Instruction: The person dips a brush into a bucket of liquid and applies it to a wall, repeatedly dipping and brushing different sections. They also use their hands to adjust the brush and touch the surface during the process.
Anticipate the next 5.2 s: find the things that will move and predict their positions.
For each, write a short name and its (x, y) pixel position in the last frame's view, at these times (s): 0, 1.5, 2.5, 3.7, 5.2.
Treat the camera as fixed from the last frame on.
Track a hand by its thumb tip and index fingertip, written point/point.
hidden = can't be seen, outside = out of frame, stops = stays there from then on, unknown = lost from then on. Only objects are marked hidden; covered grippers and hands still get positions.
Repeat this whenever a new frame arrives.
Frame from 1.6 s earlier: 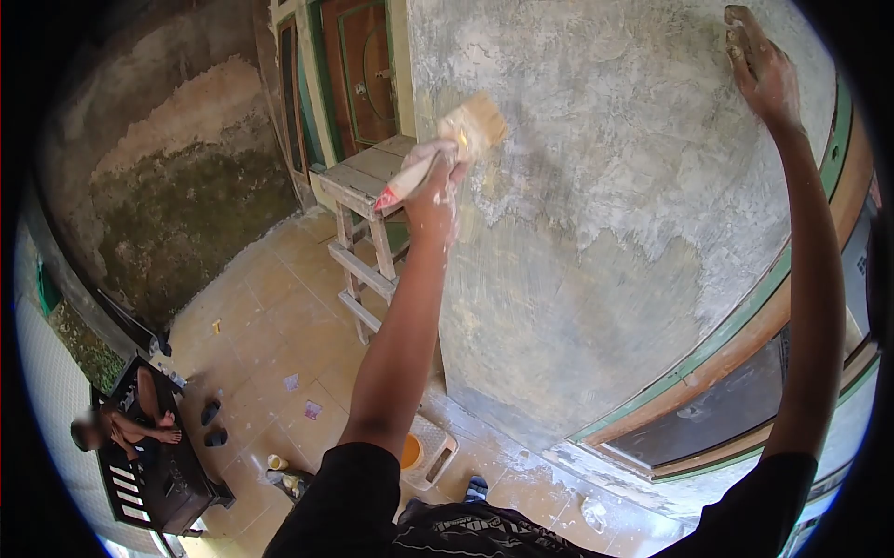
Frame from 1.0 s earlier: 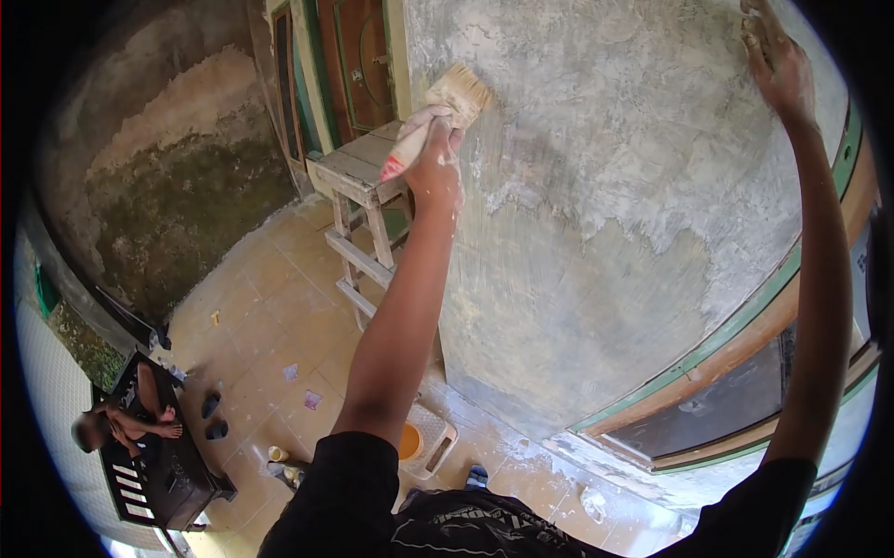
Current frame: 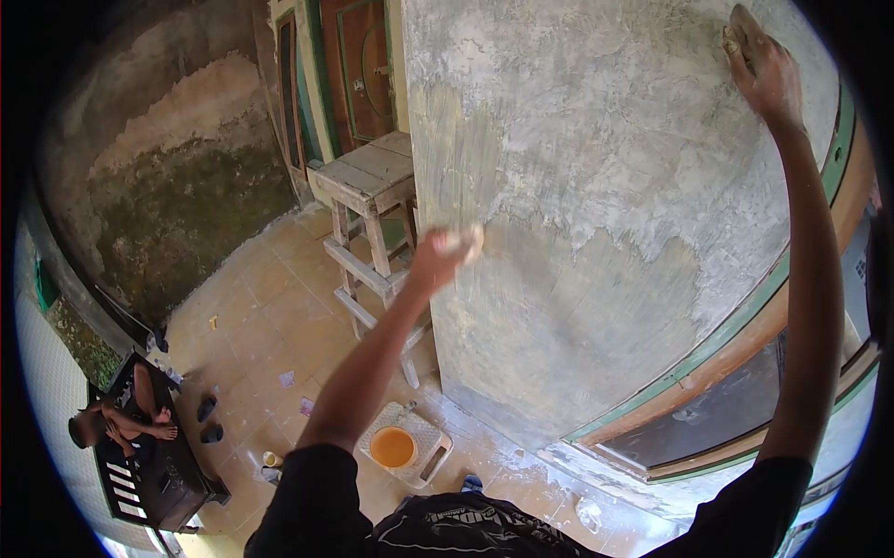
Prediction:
wide paintbrush with red-tipped handle: (458, 243) (460, 177) (438, 298) (437, 264) (410, 214)
small worn piece of sandpaper: (735, 38) (743, 51) (737, 64) stops
left hand: (470, 244)/(457, 240) (467, 183)/(467, 176) (434, 281)/(426, 288) (432, 254)/(438, 255) (408, 194)/(413, 201)
right hand: (738, 44)/(741, 22) (757, 61)/(749, 34) (735, 60)/(740, 44) (739, 56)/(746, 53) (741, 63)/(745, 47)

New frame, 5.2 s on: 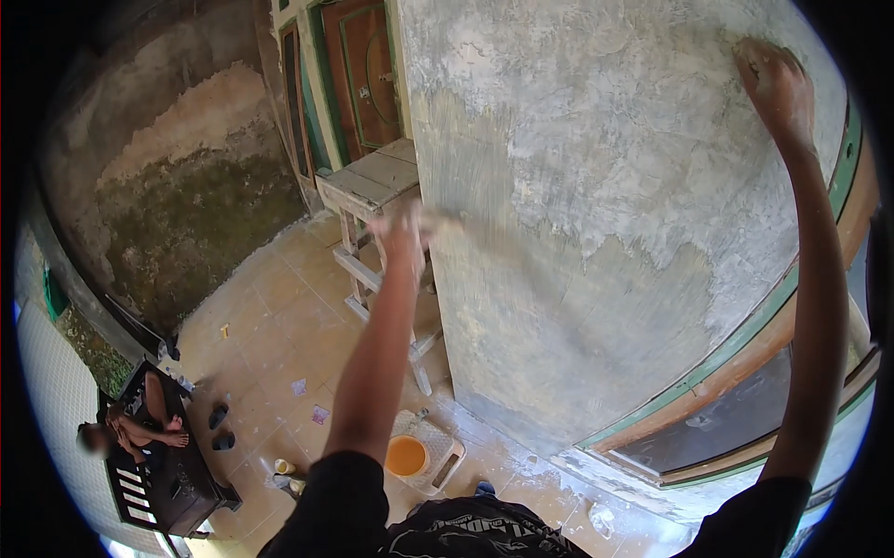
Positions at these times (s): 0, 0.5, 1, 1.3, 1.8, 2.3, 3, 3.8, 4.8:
wide paintbrush with red-tipped handle: (416, 225) (445, 291) (489, 230) (495, 218) (527, 233) (485, 190) (501, 248) (458, 246) (471, 164)
left hand: (413, 203)/(419, 211) (447, 278)/(451, 276) (500, 245)/(501, 230) (495, 233)/(500, 229) (531, 260)/(540, 253) (479, 198)/(478, 191) (502, 258)/(500, 249) (449, 230)/(453, 230) (465, 171)/(467, 167)
right hand: (749, 57)/(751, 40) (750, 57)/(752, 41) (752, 59)/(753, 41) (746, 52)/(748, 35) (751, 64)/(761, 66) (747, 65)/(758, 67) (744, 58)/(755, 60) (745, 56)/(749, 38) (746, 54)/(752, 41)

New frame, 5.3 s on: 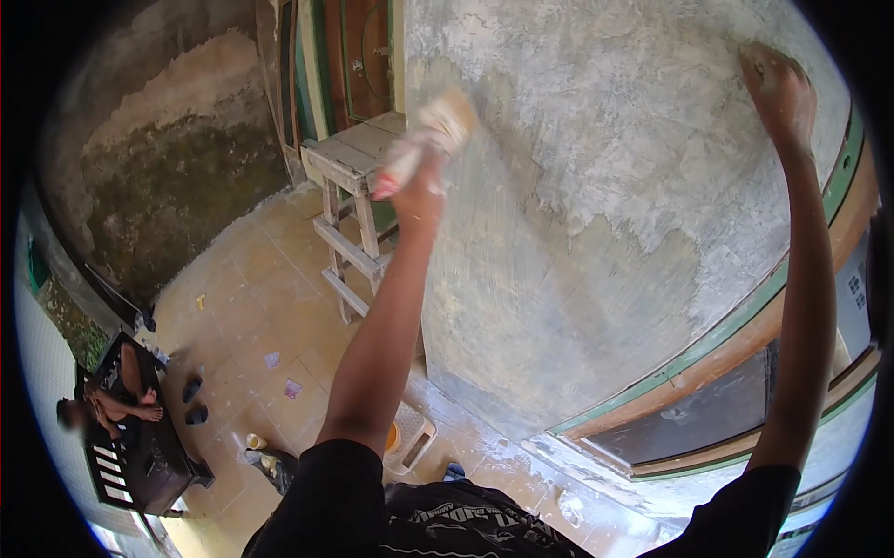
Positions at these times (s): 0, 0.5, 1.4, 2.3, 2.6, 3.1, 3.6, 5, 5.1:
wide paintbrush with red-tipped handle: (430, 139) (434, 202) (467, 158) (354, 423) (370, 428) (375, 431) (374, 427) (341, 323) (413, 292)
small worn piece of sandpaper: (751, 61) (750, 61) (753, 61) (417, 439) (405, 451) (402, 448) (402, 448) hidden hidden
left hand: (436, 145)/(434, 137) (431, 183)/(423, 187) (462, 158)/(465, 154) (355, 423)/(354, 421) (374, 428)/(373, 426) (377, 434)/(377, 431) (376, 428)/(377, 426) (309, 332)/(322, 318) (383, 300)/(391, 290)
right hand: (747, 56)/(754, 46) (747, 59)/(756, 44) (748, 58)/(760, 45) (412, 444)/(418, 440) (400, 457)/(407, 444) (398, 452)/(403, 441) (399, 453)/(403, 443) (620, 359)/(624, 367) (759, 245)/(753, 210)

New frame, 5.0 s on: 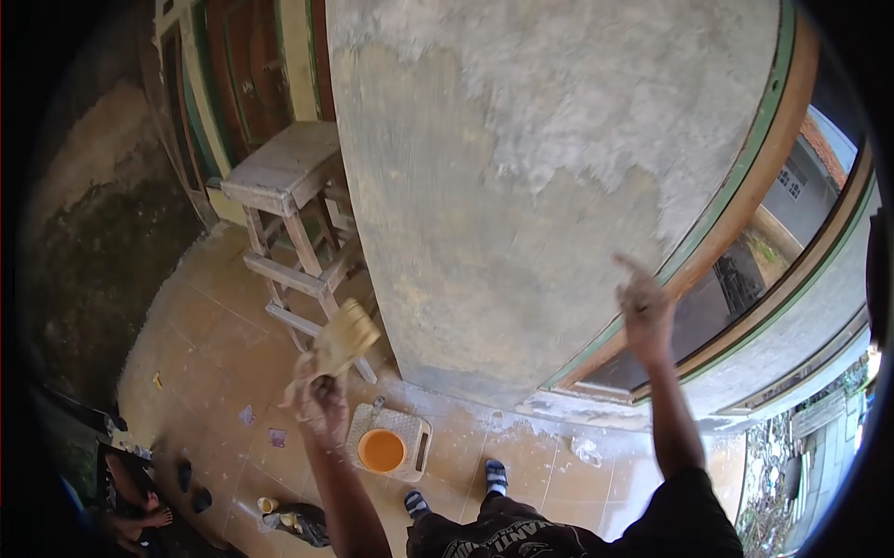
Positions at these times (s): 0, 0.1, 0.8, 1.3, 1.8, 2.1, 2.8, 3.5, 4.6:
wide paintbrush with red-tipped handle: (332, 352) (414, 290) (517, 97) (475, 219) (457, 218) (451, 39) (559, 135) (543, 140) (631, 55)
small worn piece of sandpaper: hidden hidden (743, 64) (742, 61) (743, 63) (739, 62) (740, 64) (740, 63) (715, 55)
left hand: (303, 373)/(309, 354) (387, 308)/(388, 295) (514, 81)/(500, 72) (470, 204)/(464, 202) (450, 191)/(441, 194) (455, 38)/(443, 36) (557, 144)/(552, 137) (545, 177)/(545, 164) (642, 55)/(632, 46)
right hand: (624, 291)/(631, 296) (725, 166)/(716, 140) (743, 66)/(750, 27) (743, 65)/(750, 31) (744, 65)/(751, 33) (741, 64)/(748, 30) (742, 62)/(748, 31) (742, 63)/(750, 33) (719, 58)/(722, 47)

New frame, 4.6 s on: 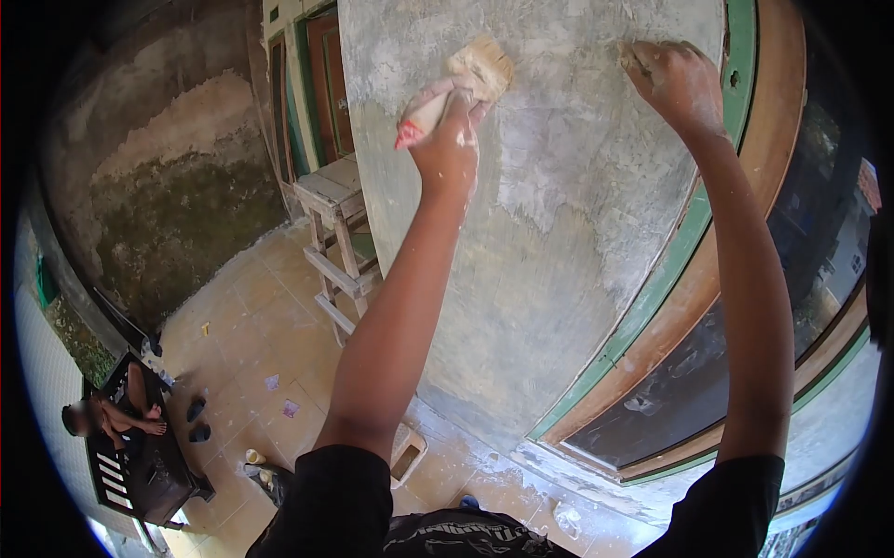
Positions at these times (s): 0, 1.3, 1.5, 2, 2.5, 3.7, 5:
wide paintbrush with red-tipped handle: (458, 91) (472, 93) (459, 234) (413, 118) (398, 227) (497, 209) (488, 215)
left hand: (467, 87)/(466, 82) (489, 97)/(479, 89) (459, 245)/(454, 239) (403, 120)/(407, 117) (397, 216)/(379, 215) (503, 219)/(508, 216) (488, 223)/(485, 215)
right hand: (637, 60)/(639, 45) (637, 60)/(642, 57) (639, 62)/(644, 55) (636, 59)/(641, 52) (638, 59)/(644, 56) (640, 64)/(648, 60) (640, 65)/(650, 64)

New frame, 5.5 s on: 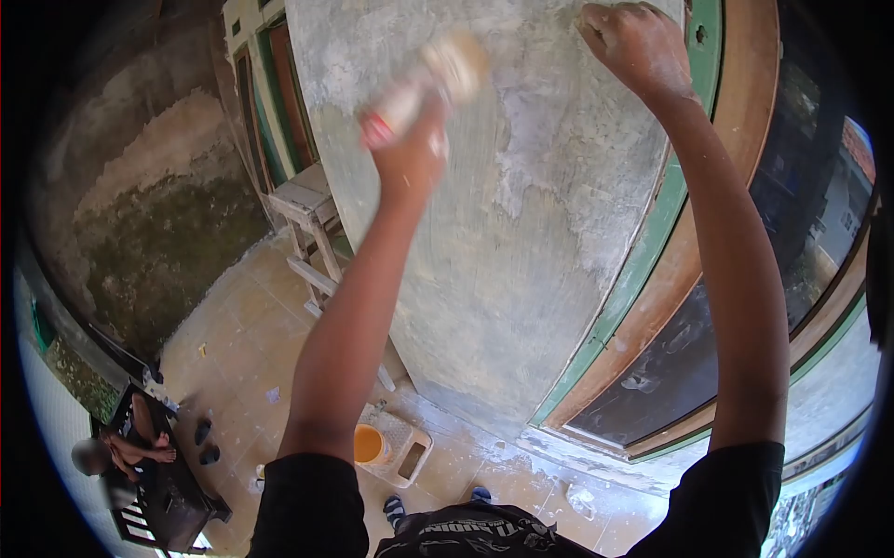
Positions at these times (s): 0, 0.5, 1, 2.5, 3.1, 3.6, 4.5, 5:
wide paintbrush with red-tipped handle: (427, 86) (466, 84) (484, 240) (441, 134) (444, 161) (451, 337) (506, 358) (635, 272)
small worn piece of sandpaper: (590, 24) (589, 25) (590, 25) (590, 32) (589, 28) (502, 174) (390, 370) (381, 365)
left hand: (444, 127)/(427, 101) (476, 102)/(455, 92) (477, 250)/(471, 231) (449, 173)/(445, 152) (443, 179)/(445, 166) (458, 348)/(452, 335) (404, 383)/(413, 362) (390, 372)/(401, 365)
right hand: (596, 30)/(606, 29) (591, 27)/(604, 27) (593, 27)/(603, 25) (596, 28)/(612, 35) (590, 25)/(601, 26) (533, 303)/(530, 255) (495, 359)/(509, 340) (631, 282)/(645, 275)

